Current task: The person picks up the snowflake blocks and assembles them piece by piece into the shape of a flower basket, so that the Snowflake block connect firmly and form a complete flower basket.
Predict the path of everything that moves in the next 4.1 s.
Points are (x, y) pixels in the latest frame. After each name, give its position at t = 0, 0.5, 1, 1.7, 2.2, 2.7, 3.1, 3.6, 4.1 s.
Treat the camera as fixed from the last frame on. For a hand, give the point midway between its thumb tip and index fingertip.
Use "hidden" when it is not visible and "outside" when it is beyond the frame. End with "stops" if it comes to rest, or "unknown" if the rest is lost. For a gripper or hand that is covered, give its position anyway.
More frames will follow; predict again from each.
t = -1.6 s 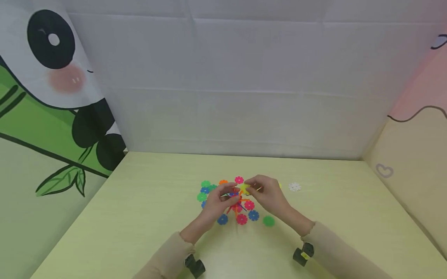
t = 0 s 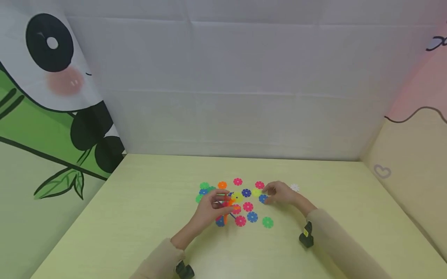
multicolored snowflake block assembly: (228, 207) (231, 206) (231, 197) (233, 199) (234, 201) (234, 200) (239, 206) (228, 207) (229, 206)
yellow snowflake block: (237, 197) (238, 195) (237, 185) (238, 189) (239, 190) (238, 188) (236, 194) (224, 193) (225, 192)
blue snowflake block: (263, 198) (264, 198) (250, 192) (247, 196) (246, 198) (246, 194) (245, 194) (235, 194) (235, 193)
left hand: (226, 200) (228, 198) (226, 188) (228, 190) (229, 192) (229, 191) (235, 197) (224, 196) (224, 195)
right hand: (257, 197) (257, 198) (244, 193) (240, 197) (238, 198) (240, 196) (241, 195) (260, 217) (261, 219)

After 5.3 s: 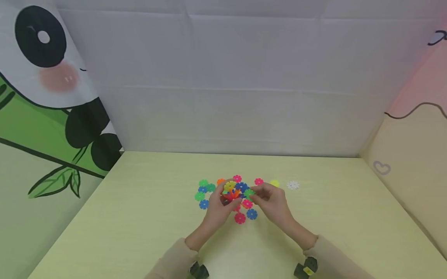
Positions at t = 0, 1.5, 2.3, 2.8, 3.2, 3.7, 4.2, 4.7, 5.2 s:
multicolored snowflake block assembly: (233, 197) (238, 210) (227, 205) (227, 205) (230, 202) (235, 195) (236, 194) (232, 196) (240, 198)
yellow snowflake block: (230, 186) (228, 203) (215, 199) (215, 199) (215, 197) (221, 191) (222, 192) (218, 193) (226, 199)
blue snowflake block: (241, 188) (236, 195) (223, 190) (223, 190) (223, 187) (228, 181) (230, 182) (227, 185) (230, 189)
green snowflake block: (249, 194) (246, 195) (233, 190) (234, 190) (233, 186) (239, 180) stops
blue snowflake block: (251, 214) (251, 214) (251, 214) (250, 213) (254, 212) (252, 187) (250, 188) (246, 190) (249, 187)
left hand: (232, 188) (235, 201) (221, 196) (221, 195) (221, 193) (227, 186) stops
right hand: (243, 194) (242, 193) (245, 214) (242, 213) (247, 211) (246, 185) (244, 187) (239, 189) (242, 185)

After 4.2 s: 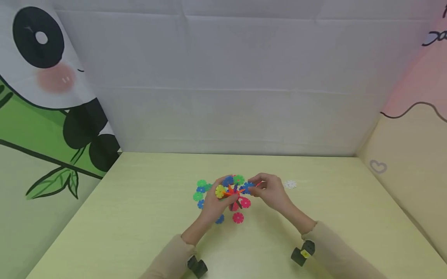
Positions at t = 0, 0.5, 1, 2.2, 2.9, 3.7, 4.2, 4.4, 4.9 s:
multicolored snowflake block assembly: (234, 194) (230, 196) (238, 197) (228, 204) (231, 199) (233, 200) (233, 201) (233, 200) (229, 205)
yellow snowflake block: (220, 191) (216, 193) (224, 199) (216, 215) (219, 210) (221, 211) (221, 212) (223, 214) (221, 220)
blue snowflake block: (228, 182) (225, 185) (228, 188) (215, 199) (217, 195) (218, 197) (218, 197) (219, 198) (215, 202)
green snowflake block: (239, 180) (236, 183) (237, 183) (220, 191) (222, 186) (223, 187) (224, 188) (225, 188) (220, 193)
blue snowflake block: (248, 188) (244, 189) (246, 187) (232, 189) (233, 183) (235, 184) (235, 185) (236, 184) (230, 190)
yellow snowflake block: hidden hidden hidden (253, 189) (248, 188) (246, 187) (245, 190) (245, 190) (240, 192)
left hand: (229, 184) (226, 184) (228, 186) (218, 195) (221, 189) (222, 190) (223, 191) stops
right hand: (242, 187) (237, 189) (240, 184) (245, 189) (241, 187) (238, 187) (237, 190) (236, 189) (232, 193)

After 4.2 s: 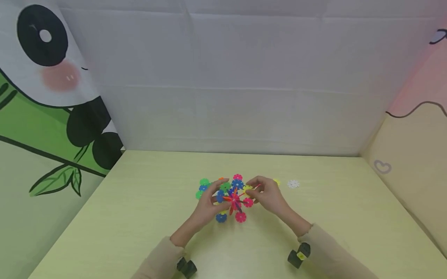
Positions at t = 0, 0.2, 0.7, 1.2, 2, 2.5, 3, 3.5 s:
multicolored snowflake block assembly: (235, 200) (235, 199) (231, 204) (230, 203) (227, 211) (227, 215) (230, 206) (235, 198)
yellow snowflake block: (223, 212) (225, 213) (223, 219) (221, 221) (217, 223) (217, 229) (220, 219) (227, 211)
blue snowflake block: (220, 196) (221, 197) (217, 201) (216, 201) (213, 204) (213, 208) (215, 200) (222, 192)
green snowflake block: (226, 188) (227, 187) (222, 192) (221, 193) (218, 198) (218, 201) (219, 193) (228, 186)
blue snowflake block: (237, 184) (238, 184) (233, 189) (231, 191) (229, 194) (229, 198) (230, 189) (238, 182)
yellow snowflake block: (247, 189) (247, 189) (243, 192) (240, 193) (238, 198) (239, 203) (246, 196) (247, 187)
left hand: (225, 190) (228, 189) (228, 192) (227, 193) (223, 198) (221, 203) (223, 194) (232, 188)
right hand: (240, 189) (238, 189) (235, 193) (233, 192) (233, 197) (233, 200) (240, 195) (242, 185)

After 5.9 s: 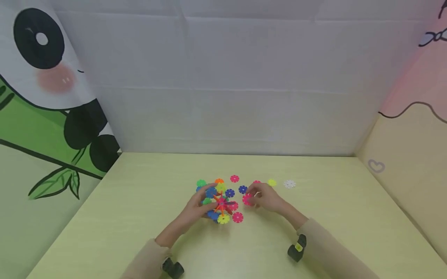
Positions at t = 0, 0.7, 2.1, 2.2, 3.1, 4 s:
multicolored snowflake block assembly: (221, 204) (231, 203) (227, 205) (227, 205) (218, 206) (213, 202)
green snowflake block: (207, 202) (217, 201) (215, 202) (216, 202) (208, 218) (204, 214)
blue snowflake block: (211, 192) (220, 191) (220, 195) (220, 195) (204, 202) (199, 199)
yellow snowflake block: (221, 188) (231, 187) (231, 192) (231, 192) (210, 193) (204, 190)
pink snowflake block: (247, 199) (242, 191) (239, 194) (239, 194) (221, 190) (215, 186)
left hand: (212, 192) (222, 191) (224, 193) (224, 193) (211, 196) (206, 192)
right hand: (241, 197) (234, 190) (231, 194) (231, 194) (229, 194) (230, 200)

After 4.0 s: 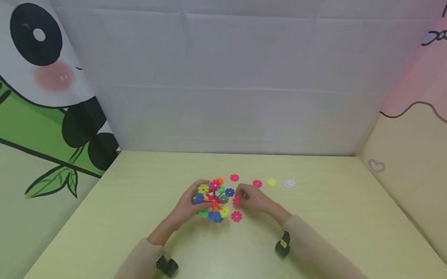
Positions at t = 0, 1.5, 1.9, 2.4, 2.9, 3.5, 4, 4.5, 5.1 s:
multicolored snowflake block assembly: (213, 201) (229, 201) (229, 203) (229, 204) (235, 204) (207, 199) (204, 200) (223, 203) (229, 199)
yellow snowflake block: (225, 212) (240, 211) (239, 213) (239, 214) (250, 207) (222, 200) (218, 200) (238, 203) (244, 200)
blue snowflake block: (214, 216) (231, 217) (230, 219) (231, 219) (246, 216) (217, 211) (214, 210) (234, 213) (240, 210)
green snowflake block: (203, 213) (221, 216) (220, 217) (220, 218) (236, 220) (207, 214) (204, 214) (223, 217) (229, 215)
blue snowflake block: (198, 198) (214, 198) (215, 199) (215, 200) (225, 215) (197, 209) (193, 210) (211, 213) (219, 212)
yellow snowflake block: (204, 189) (217, 191) (217, 193) (217, 193) (223, 200) (192, 196) (188, 196) (207, 198) (214, 197)
pink snowflake block: (215, 185) (227, 188) (227, 190) (228, 191) (230, 192) (200, 187) (196, 188) (215, 189) (221, 186)
pink snowflake block: (237, 201) (237, 188) (235, 191) (236, 192) (239, 189) (211, 184) (207, 185) (226, 186) (231, 184)
pink snowflake block: (237, 216) (237, 216) (237, 216) (237, 216) (237, 216) (237, 216) (240, 217) (243, 189) (242, 188)
left hand: (205, 191) (223, 187) (223, 189) (224, 191) (227, 193) (197, 189) (193, 189) (211, 191) (220, 189)
right hand: (230, 199) (231, 188) (232, 191) (231, 193) (235, 188) (232, 206) (232, 215) (236, 189) (235, 187)

